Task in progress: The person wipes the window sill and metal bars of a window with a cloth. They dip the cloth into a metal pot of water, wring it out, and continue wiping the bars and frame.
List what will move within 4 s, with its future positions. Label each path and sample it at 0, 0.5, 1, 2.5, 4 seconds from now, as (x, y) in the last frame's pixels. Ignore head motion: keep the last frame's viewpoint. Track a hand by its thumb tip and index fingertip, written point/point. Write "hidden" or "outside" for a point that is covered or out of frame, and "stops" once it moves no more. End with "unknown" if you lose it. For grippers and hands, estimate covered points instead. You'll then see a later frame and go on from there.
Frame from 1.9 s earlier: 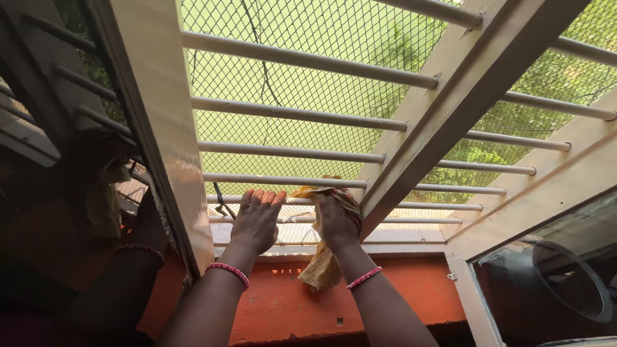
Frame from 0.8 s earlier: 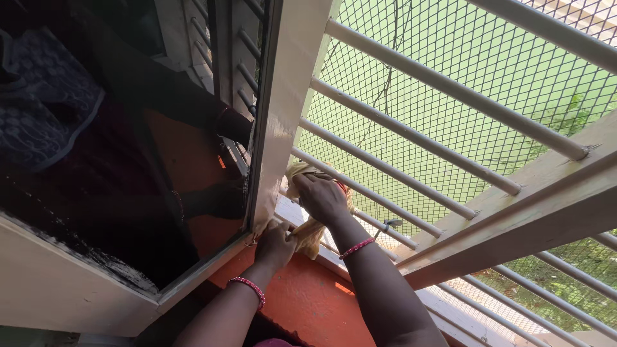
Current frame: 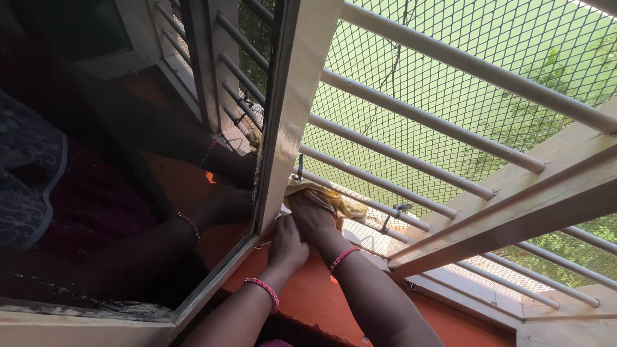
yellow cloth: (326, 200) (326, 206) (326, 201) (350, 222) (376, 253)
left hand: (306, 241)/(294, 219) (291, 236)/(292, 221) (295, 224)/(295, 219) (314, 205)/(312, 204) (333, 218)/(348, 212)
right hand: (293, 211)/(291, 198) (313, 219)/(303, 203) (285, 192)/(288, 187) (330, 219)/(328, 208) (373, 254)/(385, 240)

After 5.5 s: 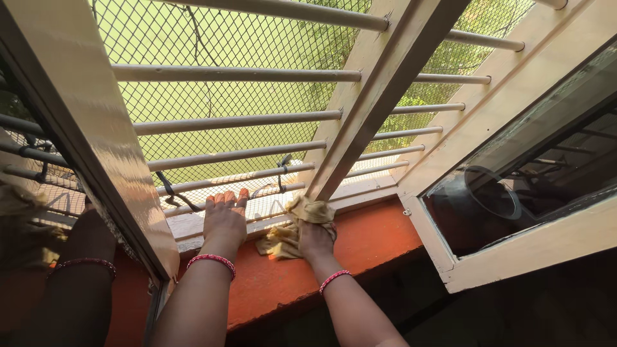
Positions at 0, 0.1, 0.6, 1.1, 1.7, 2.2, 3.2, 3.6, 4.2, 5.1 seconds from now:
yellow cloth: (295, 227) (292, 227) (289, 209) (281, 214) (289, 208) (305, 191) (299, 196) (294, 190) (292, 216) (280, 222)
right hand: (303, 226)/(305, 210) (295, 232)/(298, 217) (307, 190)/(309, 172) (307, 199)/(307, 176) (308, 202)/(324, 171) (290, 202)/(309, 170) (293, 178)/(297, 156) (286, 207)/(287, 178) (270, 239)/(277, 211) (250, 242)/(244, 216)

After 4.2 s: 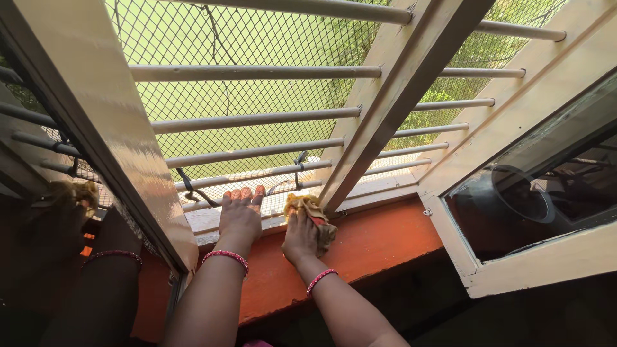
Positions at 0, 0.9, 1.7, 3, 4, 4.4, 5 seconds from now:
yellow cloth: (308, 214) (297, 220) (221, 219) (269, 243) (270, 248) (275, 235) (269, 235)
cream-framed glass window shutter: (77, 212) (77, 212) (77, 212) (77, 212) (77, 212) (77, 212) (79, 320)
left hand: (253, 212)/(260, 186) (254, 217)/(259, 186) (238, 261)/(210, 241) (224, 270)/(199, 248) (230, 269)/(208, 242) (234, 273)/(212, 243) (240, 276)/(215, 245)
right hand: (286, 236)/(293, 208) (266, 238)/(261, 212) (223, 244)/(213, 241) (209, 235)/(195, 225) (220, 244)/(207, 239) (277, 233)/(254, 225) (253, 232)/(237, 227)

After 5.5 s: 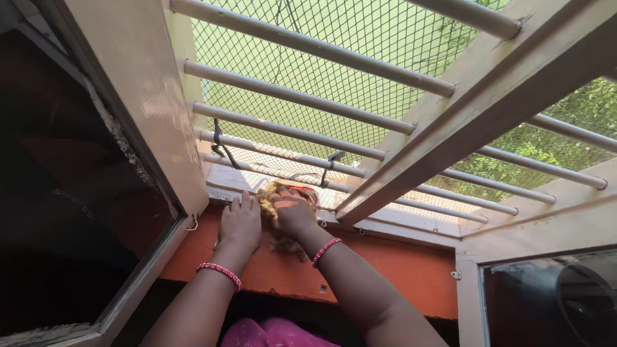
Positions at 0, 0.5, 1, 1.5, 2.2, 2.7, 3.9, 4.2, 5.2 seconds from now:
yellow cloth: (282, 207) (305, 215) (293, 259) (300, 257) (288, 255) (288, 255) (277, 237) (239, 281) (311, 246)
cream-framed glass window shutter: (77, 198) (77, 198) (77, 198) (77, 198) outside outside (80, 206) stops
metal window hook: hidden (222, 205) (222, 205) (220, 226) (211, 224) (196, 218) hidden hidden hidden
left hand: (251, 232)/(251, 198) (237, 231)/(244, 201) (227, 234)/(241, 201) (222, 258)/(225, 252) (197, 253)/(204, 242) (196, 263)/(195, 260) (236, 212)/(238, 193) (232, 216)/(237, 196) (230, 215)/(240, 197)
right hand: (275, 216)/(271, 197) (294, 236)/(299, 212) (293, 271)/(291, 255) (320, 252)/(328, 239) (206, 247)/(197, 234) (195, 223)/(195, 222) (267, 241)/(267, 223) (249, 279)/(245, 256) (326, 266)/(324, 252)

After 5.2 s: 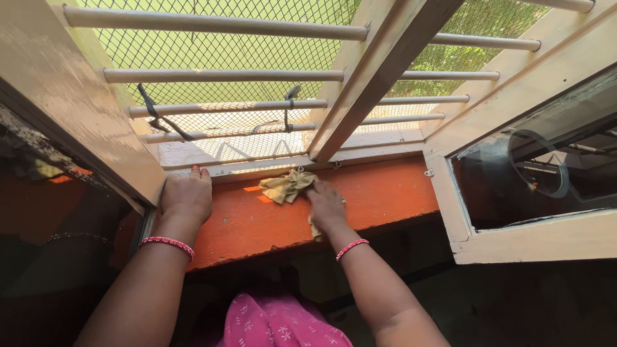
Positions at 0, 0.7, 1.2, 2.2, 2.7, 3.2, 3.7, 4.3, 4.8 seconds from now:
yellow cloth: (294, 190) (293, 201) (387, 241) outside outside outside (510, 176) (489, 166) (576, 166)
cream-framed glass window shutter: (535, 164) (535, 164) (535, 164) (535, 164) (550, 117) (424, 137) (445, 133) stops
left hand: (199, 190)/(202, 169) (200, 187)/(201, 168) (249, 221)/(245, 187) outside outside (513, 156)/(504, 136) (508, 155)/(501, 139) stops
right hand: (314, 204)/(307, 192) (289, 207)/(284, 189) (394, 235)/(389, 228) outside outside outside (490, 163)/(483, 156) (465, 190)/(461, 187) (550, 156)/(543, 147)

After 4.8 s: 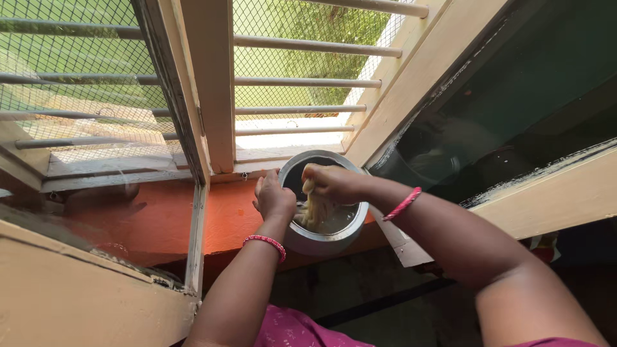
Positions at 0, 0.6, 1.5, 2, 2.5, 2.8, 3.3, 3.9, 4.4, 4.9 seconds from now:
yellow cloth: (315, 205) (316, 209) (319, 218) (329, 167) (312, 224) (314, 220) (316, 214) (355, 155) (335, 192) (334, 171)
left hand: (283, 192)/(279, 172) (284, 190)/(281, 171) (288, 187)/(283, 168) (287, 186)/(280, 169) (287, 185)/(281, 166) (290, 185)/(287, 164) (286, 189)/(279, 170) (346, 189)/(318, 154) (357, 169)/(349, 161) (318, 134)/(315, 154)
right hand: (309, 191)/(304, 180) (311, 197)/(311, 186) (305, 195)/(306, 192) (338, 144)/(333, 138) (310, 210)/(314, 207) (295, 237)/(298, 234) (319, 195)/(321, 192) (374, 134)/(373, 125) (327, 202)/(340, 157) (348, 165)/(350, 130)

